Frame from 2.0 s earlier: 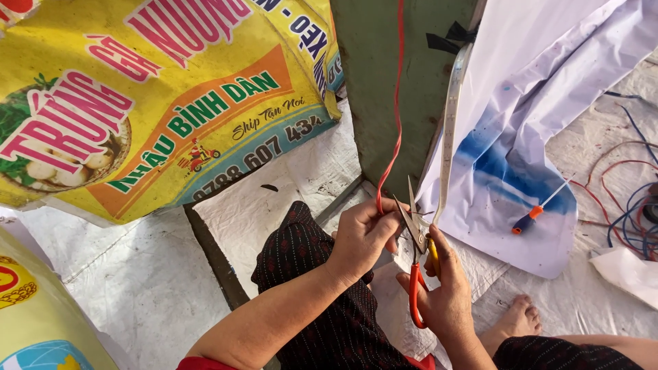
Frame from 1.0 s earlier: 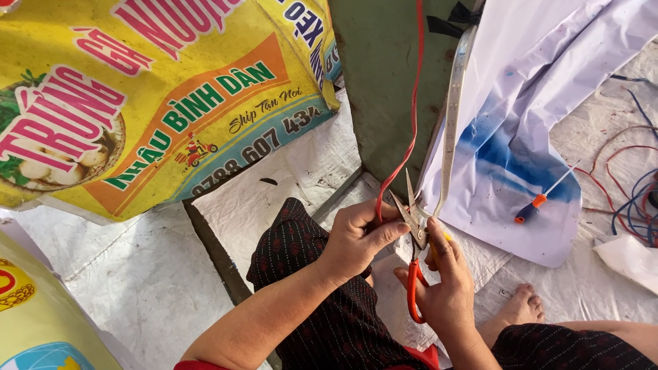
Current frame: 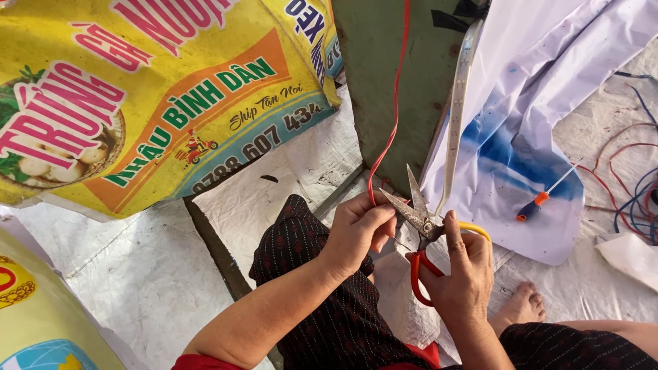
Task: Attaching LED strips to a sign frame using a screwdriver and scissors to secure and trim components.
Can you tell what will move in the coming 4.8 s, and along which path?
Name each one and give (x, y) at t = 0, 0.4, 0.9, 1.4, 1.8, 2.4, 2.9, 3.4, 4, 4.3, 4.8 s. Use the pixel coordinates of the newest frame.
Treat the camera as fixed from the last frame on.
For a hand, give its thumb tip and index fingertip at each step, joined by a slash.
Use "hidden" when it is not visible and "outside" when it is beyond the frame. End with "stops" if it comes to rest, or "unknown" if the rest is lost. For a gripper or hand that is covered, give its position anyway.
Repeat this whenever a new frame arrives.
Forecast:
scissors with red and yellow handles: (430, 234) (429, 236) (428, 237) (448, 239) (425, 248) (420, 243) (420, 244) (431, 243) (426, 242) stops
long red wire: (397, 98) (399, 99) (400, 100) (392, 101) (387, 99) (394, 98) (408, 98) (414, 103) (410, 105) (412, 106) (420, 107)
left hand: (386, 212)/(396, 211) (387, 218)/(400, 212) (390, 218)/(399, 214) (387, 207)/(393, 199) (383, 205)/(389, 198) (378, 203)/(355, 184) (396, 237)/(389, 202) (391, 224)/(398, 190) (386, 226)/(378, 187) (379, 227)/(374, 194) (385, 229)/(378, 202)
right hand: (417, 258)/(449, 214) (417, 263)/(444, 216) (420, 260)/(444, 218) (425, 260)/(456, 213) (414, 269)/(420, 219) (395, 275)/(429, 218) (394, 279)/(431, 220) (403, 277)/(444, 220) (404, 270)/(435, 224) stops

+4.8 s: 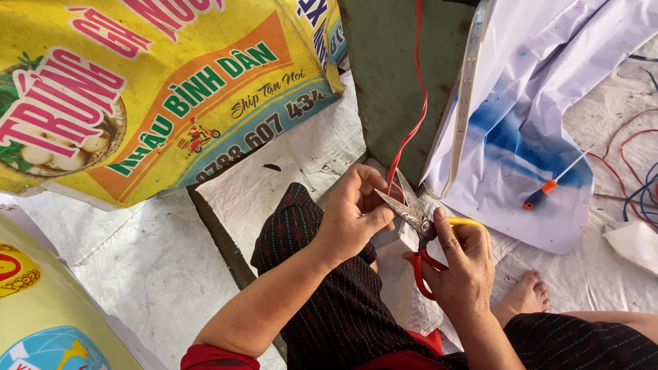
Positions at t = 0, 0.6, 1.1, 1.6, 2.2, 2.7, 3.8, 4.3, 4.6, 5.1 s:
scissors with red and yellow handles: (429, 230) (429, 231) (424, 232) (425, 238) (426, 240) (435, 234) (434, 237) (426, 240) (429, 249) (435, 240)
long red wire: (424, 89) (423, 90) (421, 91) (420, 91) (403, 91) (405, 91) (367, 108) (346, 108) (319, 110) (407, 93)
left hand: (388, 216)/(381, 188) (392, 217)/(381, 191) (393, 214)/(381, 189) (395, 204)/(393, 198) (390, 200)/(400, 189) (401, 208)/(409, 199) (391, 215)/(406, 209) (386, 213)/(401, 208) (384, 215)/(397, 210) (398, 217)/(410, 208)
right hand: (404, 256)/(434, 213) (401, 256)/(435, 212) (401, 258)/(434, 215) (408, 264)/(430, 212) (399, 267)/(431, 216) (413, 256)/(444, 216) (410, 260)/(440, 218) (408, 269)/(428, 220) (415, 279)/(424, 224) (412, 260)/(453, 213)

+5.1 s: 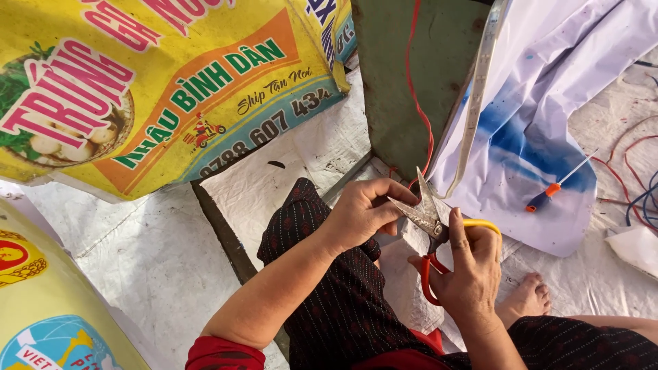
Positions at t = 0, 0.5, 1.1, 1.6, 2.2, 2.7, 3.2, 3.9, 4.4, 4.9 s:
scissors with red and yellow handles: (439, 233) (440, 231) (424, 241) (416, 234) (485, 229) (511, 229) (494, 236) (492, 259) stops
orange and blue screwdriver: (553, 189) (553, 189) (553, 189) (553, 189) (553, 189) (553, 189) (553, 189) (555, 184) (556, 179) (603, 133)
long red wire: (412, 90) (391, 91) (346, 68) outside (271, 32) (415, 88) (433, 80) (333, 77) (371, 62) outside
left hand: (401, 213)/(413, 204) (401, 218)/(415, 207) (397, 222)/(407, 215) (375, 211)/(382, 209) (353, 204)/(358, 198) (360, 195)/(371, 197) (384, 198)/(380, 196) (363, 194)/(357, 186) (366, 208)/(366, 205) (311, 211)/(304, 212)
right hand: (413, 257)/(455, 210) (414, 249)/(451, 212) (412, 253)/(444, 220) (424, 244)/(447, 205) (546, 250)/(514, 206) (497, 237)/(512, 239) (496, 239)/(501, 242) (523, 208)/(535, 202) (575, 190)/(589, 192) outside

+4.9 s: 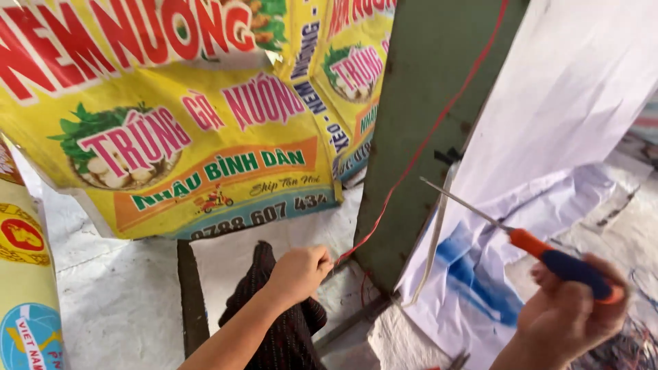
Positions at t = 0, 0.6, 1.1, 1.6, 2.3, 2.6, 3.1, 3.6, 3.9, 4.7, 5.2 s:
orange and blue screwdriver: (526, 242) (553, 244) (516, 221) (507, 233) (480, 229) (455, 228) (371, 196) (356, 182) (355, 186) (353, 188) (355, 181)
long red wire: (437, 125) (408, 105) stops
left hand: (328, 266)/(322, 265) (414, 222)/(414, 193) (418, 198)/(412, 180) (403, 190)/(394, 162) (411, 203)/(411, 174) (428, 225)/(409, 186) (376, 208)/(359, 191) (357, 197)/(346, 180) (357, 197)/(349, 181) (354, 207)/(346, 184) (338, 204)/(335, 186)
right hand: (567, 286)/(591, 260) (563, 286)/(603, 266) (532, 279)/(579, 256) (534, 247)/(569, 211) (479, 288)/(513, 270) (441, 286)/(461, 271) (398, 273)/(425, 234) (415, 224)/(426, 181) (458, 173)/(454, 153) (428, 144)/(446, 149) (440, 147)/(441, 144)

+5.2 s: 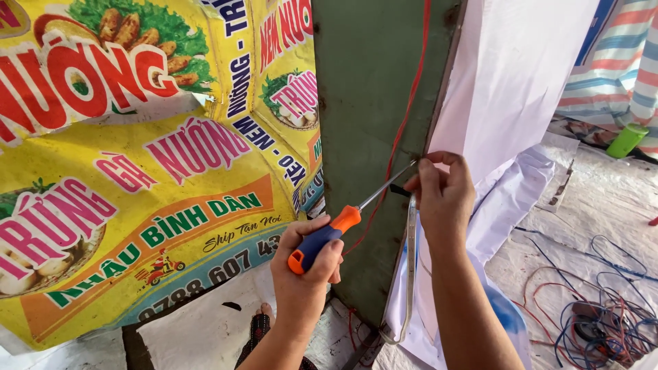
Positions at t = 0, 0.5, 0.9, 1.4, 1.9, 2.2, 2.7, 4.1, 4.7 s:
orange and blue screwdriver: (347, 217) (356, 223) (345, 222) (334, 220) (331, 223) (303, 262) (340, 266) (340, 265) (348, 266)
left hand: (335, 248)/(327, 227) (346, 269)/(350, 238) (331, 255)/(320, 213) (320, 257)/(304, 240) (311, 245)/(297, 235) (270, 271)/(285, 267) (315, 280)/(322, 275) (331, 287)/(320, 268) (345, 301)/(347, 290)
right hand: (427, 166)/(427, 162) (438, 185)/(432, 169) (422, 203)/(421, 173) (413, 206)/(413, 173) (418, 206)/(414, 176) (440, 207)/(445, 196) (429, 224)/(422, 219) (431, 223)/(420, 217) (429, 216)/(422, 218)

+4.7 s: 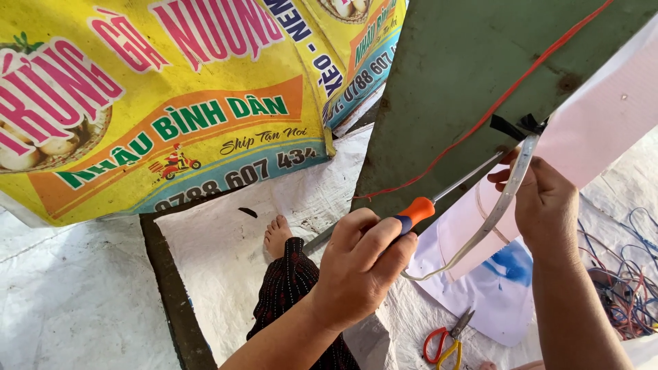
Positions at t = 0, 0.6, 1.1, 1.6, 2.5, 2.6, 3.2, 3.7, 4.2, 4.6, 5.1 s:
orange and blue screwdriver: (419, 210) (423, 213) (425, 218) (412, 220) (409, 212) (410, 217) (419, 215) (418, 221) (420, 216) (411, 209) (384, 228)
left hand: (406, 248)/(415, 239) (406, 251)/(391, 216) (413, 261)/(418, 256) (404, 249)/(375, 194) (389, 235)/(383, 198) (389, 242)/(383, 211) (397, 246)/(404, 224) (421, 254)/(397, 218) (408, 242)/(411, 222) (395, 233)/(406, 217) (365, 251)/(366, 224)
right hand: (521, 162)/(506, 162) (509, 165)/(508, 160) (523, 159)/(516, 158) (520, 160)/(513, 158) (523, 158)/(511, 157) (521, 155)/(507, 160) (522, 159)/(508, 160) (520, 158)/(506, 156) (511, 163)/(503, 158) (506, 162)/(495, 157) (480, 186)/(471, 177)

